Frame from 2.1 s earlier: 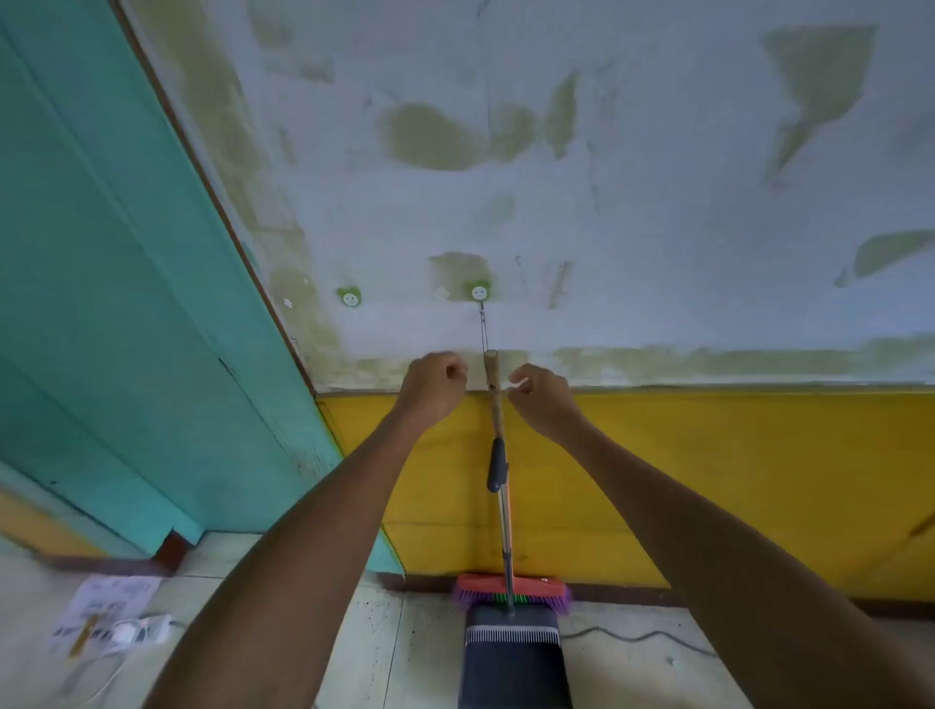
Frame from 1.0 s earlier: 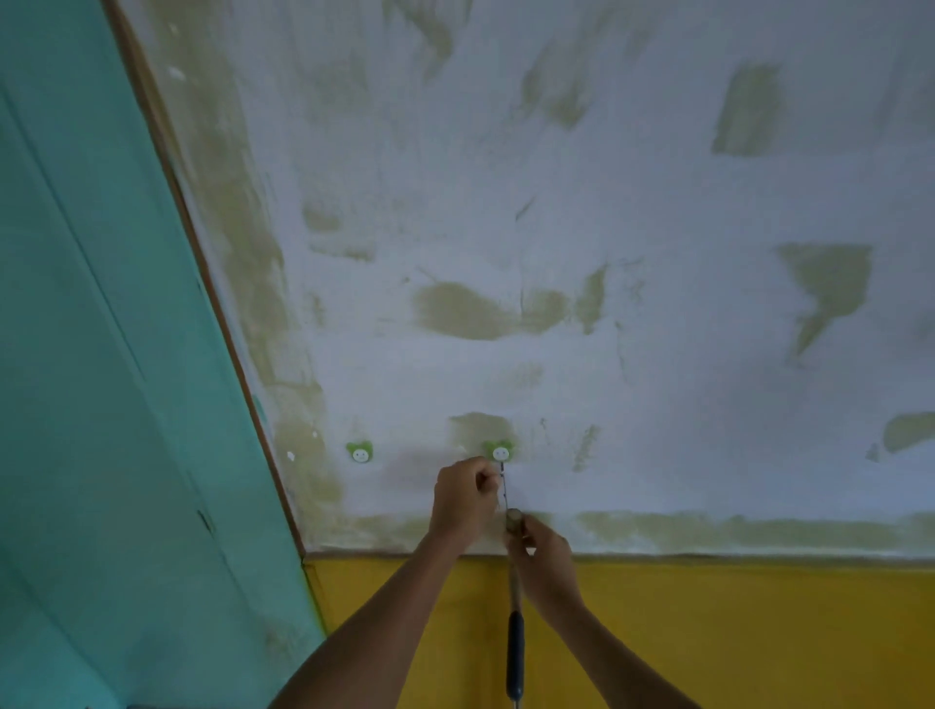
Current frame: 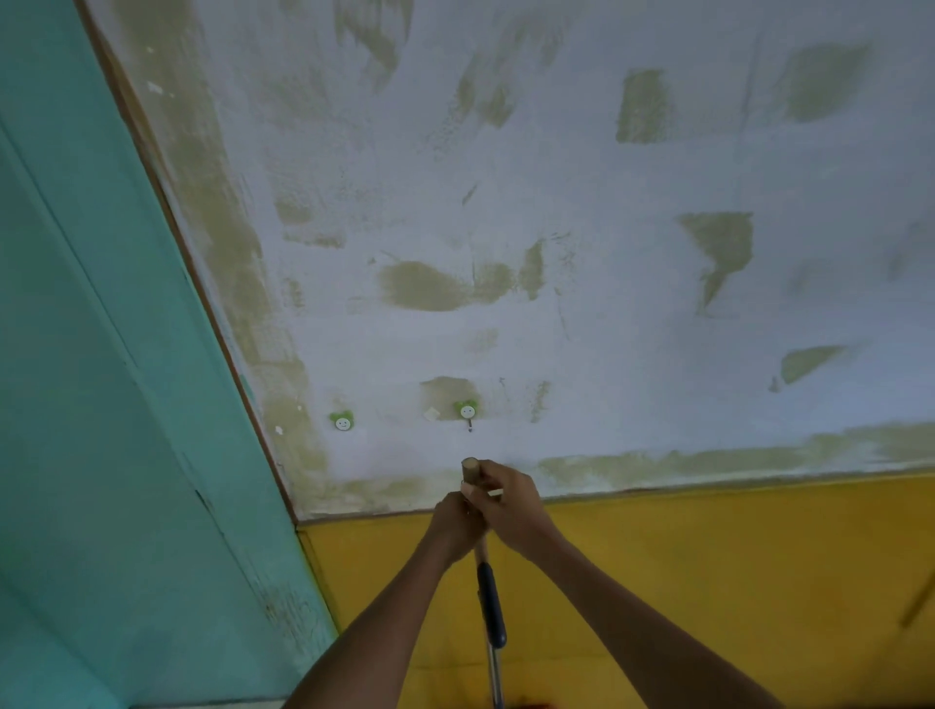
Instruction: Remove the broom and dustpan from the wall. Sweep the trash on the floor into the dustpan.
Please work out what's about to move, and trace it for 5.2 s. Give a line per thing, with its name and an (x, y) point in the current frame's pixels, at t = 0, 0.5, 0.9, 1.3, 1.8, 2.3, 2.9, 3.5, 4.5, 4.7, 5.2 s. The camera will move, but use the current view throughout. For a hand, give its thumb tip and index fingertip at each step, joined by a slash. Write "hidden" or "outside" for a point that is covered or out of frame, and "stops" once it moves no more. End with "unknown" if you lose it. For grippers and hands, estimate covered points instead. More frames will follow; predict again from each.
red broom with wooden handle: (486, 614) (501, 661) outside outside hidden hidden hidden hidden hidden hidden hidden
left hand: (486, 513)/(495, 516) (524, 539)/(521, 550) outside unknown
right hand: (468, 482)/(466, 477) (507, 533)/(511, 525) outside outside unknown

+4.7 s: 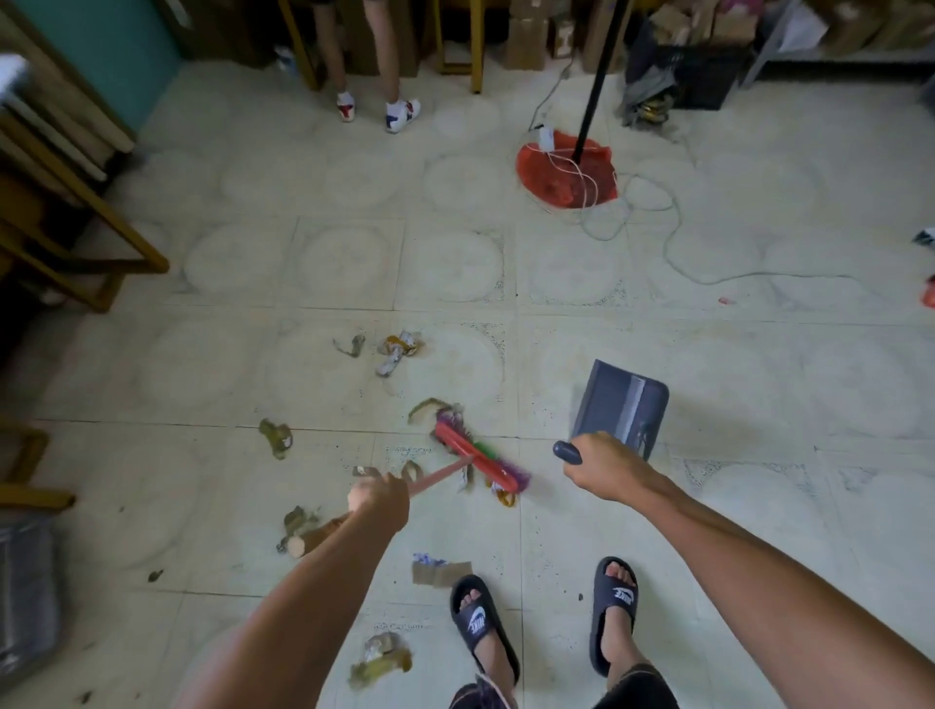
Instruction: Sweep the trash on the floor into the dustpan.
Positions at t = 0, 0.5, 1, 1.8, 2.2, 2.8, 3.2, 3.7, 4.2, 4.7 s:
red broom with wooden handle: (435, 477) (381, 429) (347, 289) (376, 336) (398, 419) (320, 447) (290, 435) (348, 472) (347, 532) (343, 545)
gray long-handled dustpan: (624, 408) (535, 349) (467, 211) (417, 212) (443, 285) (409, 318) (363, 318) (361, 326) (379, 352) (335, 346)
crumpled white and yellow tape: (397, 349) (397, 349) (397, 349) (408, 370) (424, 426) (418, 442) stops
crumpled olive tape scrap: (276, 436) (276, 436) (276, 436) (276, 436) (276, 436) (276, 436) (276, 436) (320, 441) (360, 474) (360, 474)
crumpled olive tape scrap: (297, 523) (297, 523) (297, 523) (297, 523) (297, 523) (297, 523) (297, 523) (297, 523) (297, 523) (316, 519)
curved brown tape strip: (435, 414) (430, 475) stops
left hand: (394, 495)/(389, 474) (340, 476)/(337, 477) (350, 324)/(345, 329) (376, 368)/(372, 376) (412, 451)/(410, 465) (344, 479)/(345, 485) (312, 465)/(313, 474) (378, 499)/(374, 509) (391, 568)/(387, 567) (385, 570)/(380, 576)
right hand: (574, 467)/(585, 470) (486, 398)/(495, 408) (456, 286)/(463, 285) (420, 262)/(429, 257) (440, 335)/(454, 336) (412, 386)/(420, 386) (393, 383)/(398, 381) (401, 386)/(404, 385) (415, 421)/(425, 416) (391, 400)/(396, 393)

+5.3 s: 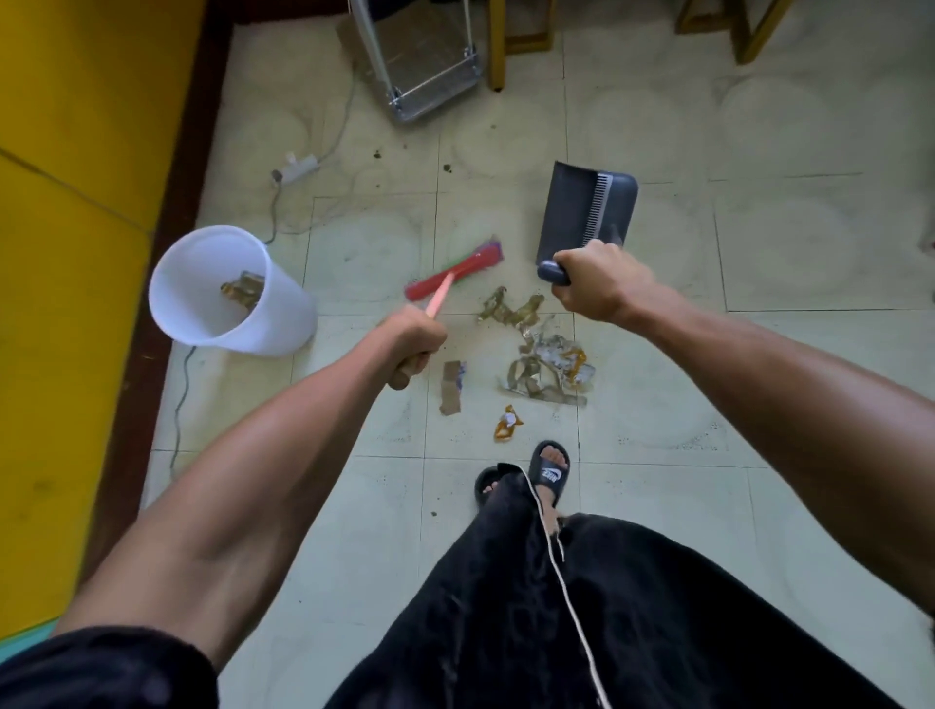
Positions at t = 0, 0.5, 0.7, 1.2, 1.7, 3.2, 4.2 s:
red broom with wooden handle: (437, 300) (422, 360) (475, 368) (547, 339) (560, 304) (477, 390) (449, 452)
gray long-handled dustpan: (589, 212) (610, 266) (643, 271) (748, 279) (776, 354) (531, 628) (447, 534)
left hand: (421, 346)/(426, 354) (424, 397)/(423, 398) (476, 411)/(476, 406) (528, 379)/(533, 383) (535, 348)/(532, 346) (437, 416)/(434, 421) (403, 471)/(423, 452)
right hand: (556, 287)/(565, 292) (579, 333)/(590, 342) (613, 335)/(626, 344) (696, 332)/(704, 343) (735, 375)/(752, 391) (597, 590)/(609, 608) (509, 482)/(498, 498)

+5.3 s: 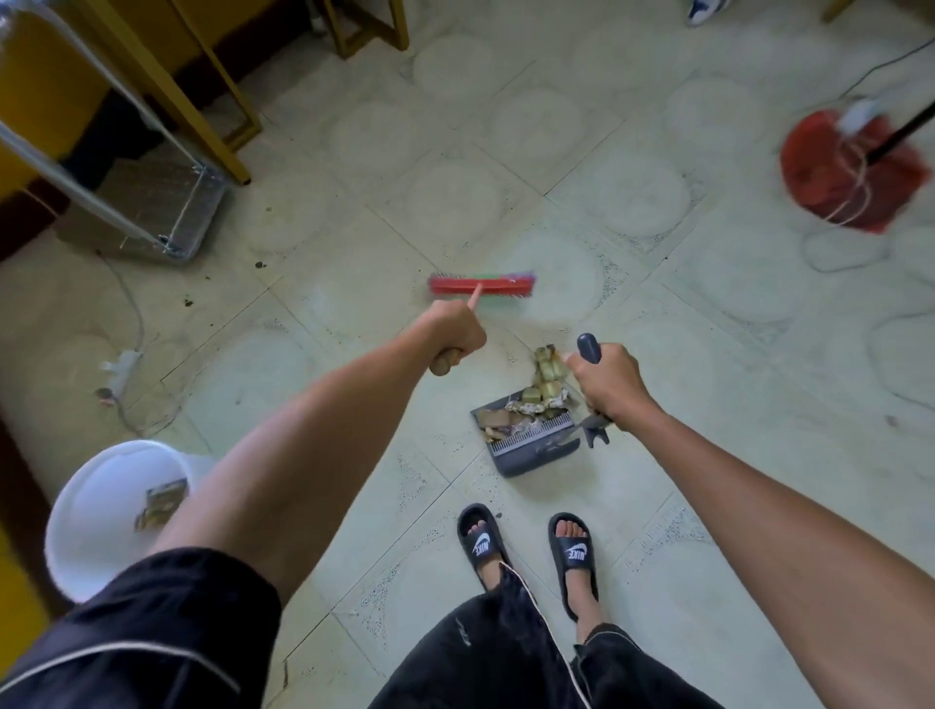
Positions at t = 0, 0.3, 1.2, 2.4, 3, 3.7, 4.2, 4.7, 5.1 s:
red broom with wooden handle: (472, 303) (529, 312) (490, 404) (534, 316) (503, 325) (497, 356) (395, 319) (302, 330) (373, 346)
gray long-handled dustpan: (527, 431) (552, 438) (561, 455) (560, 446) (460, 455) (381, 485) (330, 434) (286, 475) (306, 465)
left hand: (455, 339)/(458, 323) (509, 355)/(503, 348) (437, 414)/(452, 402) (487, 322)/(479, 328) (453, 319)/(447, 321) (441, 344)/(461, 336) (356, 287)/(369, 292) (261, 325)/(246, 327) (322, 358)/(362, 344)
right hand: (570, 356)/(582, 374) (603, 381)/(618, 403) (600, 380)/(612, 403) (608, 456)/(624, 478) (515, 505)/(508, 544) (399, 555)/(382, 594) (349, 475)/(327, 505) (341, 490)/(329, 519) (365, 456)/(353, 481)

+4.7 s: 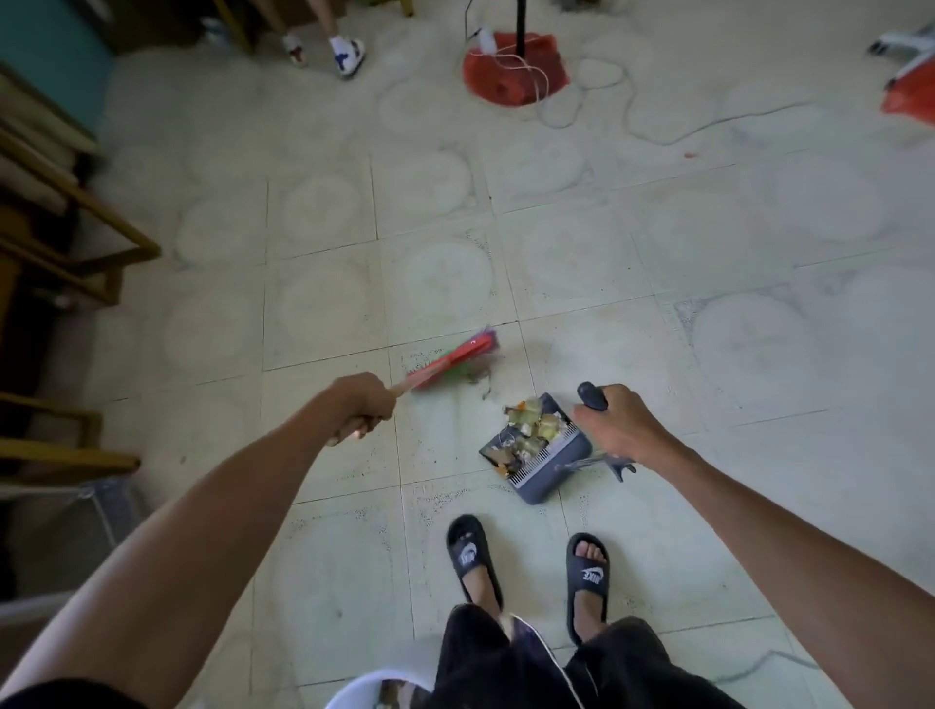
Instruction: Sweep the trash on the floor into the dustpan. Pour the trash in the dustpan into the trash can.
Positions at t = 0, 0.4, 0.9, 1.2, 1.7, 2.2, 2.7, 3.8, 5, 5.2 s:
red broom with wooden handle: (413, 380) (454, 355) (512, 442) (483, 412) (474, 381) (473, 422) (475, 386) (253, 389) (297, 478) (372, 469)
gray long-handled dustpan: (536, 449) (528, 445) (547, 465) (548, 470) (538, 468) (537, 469) (532, 472) (369, 434) (343, 379) (364, 367)
left hand: (381, 413)/(375, 423) (437, 397)/(441, 370) (485, 447)/(504, 460) (448, 419)/(450, 422) (458, 419)/(457, 428) (436, 434)/(436, 436) (459, 430)/(455, 438) (224, 423)/(215, 436) (341, 521)/(348, 511) (446, 492)/(448, 487)
right hand: (577, 409)/(602, 418) (551, 393)/(571, 404) (546, 398)/(564, 401) (550, 405)/(563, 419) (546, 407)/(564, 417) (543, 406)/(557, 418) (550, 410)/(570, 420) (405, 369)/(448, 362) (281, 329)/(309, 309) (300, 318)/(329, 295)

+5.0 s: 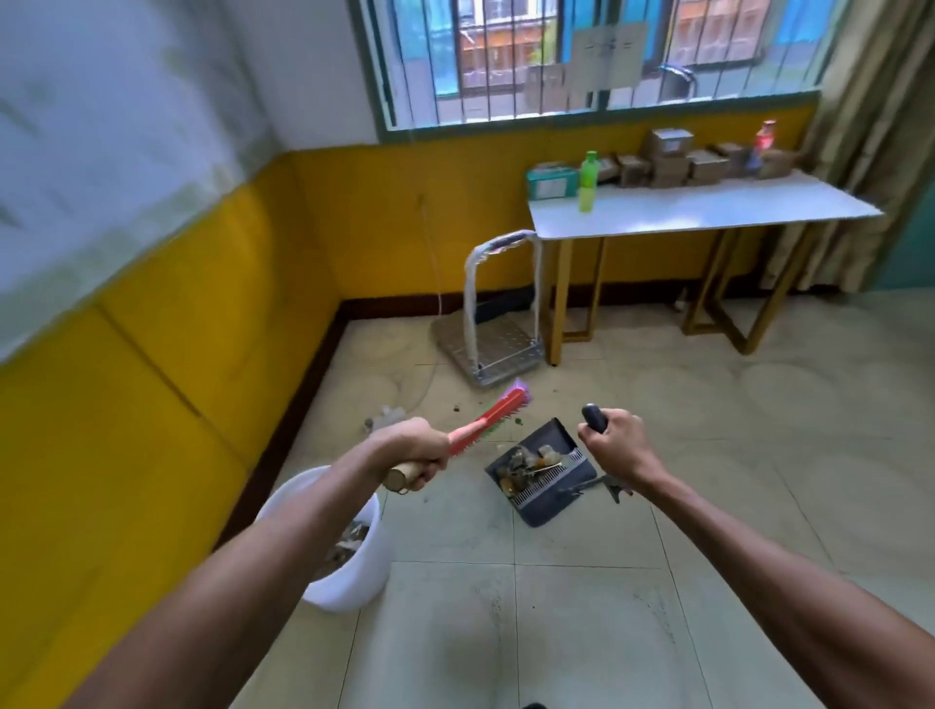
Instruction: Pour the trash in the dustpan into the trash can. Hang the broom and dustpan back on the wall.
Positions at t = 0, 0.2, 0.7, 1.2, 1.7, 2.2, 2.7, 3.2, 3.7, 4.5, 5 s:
red broom with wooden handle: (462, 434) (454, 475) (424, 445) (370, 480) (308, 574) (254, 632) (220, 609) (230, 579) (195, 565) (190, 483) (143, 429)
gray long-handled dustpan: (542, 472) (540, 482) (485, 450) (428, 424) (358, 446) (304, 472) (297, 480) (274, 494) (279, 470) (330, 485) (320, 491)
left hand: (434, 461)/(436, 463) (431, 527)/(434, 529) (423, 508)/(421, 508) (395, 559)/(398, 558) (353, 681)/(348, 657) outside outside/(262, 685) (291, 675)/(287, 658) (231, 636)/(216, 630) (216, 506)/(231, 480) (61, 329)/(81, 318)
right hand: (582, 427)/(594, 445) (580, 436)/(594, 454) (512, 403)/(526, 413) (454, 427)/(481, 430) (413, 467)/(414, 462) (375, 473)/(380, 467) (360, 476)/(365, 476) (352, 509)/(344, 495) (354, 497)/(347, 488) (238, 314)/(252, 324) (129, 236)/(167, 237)

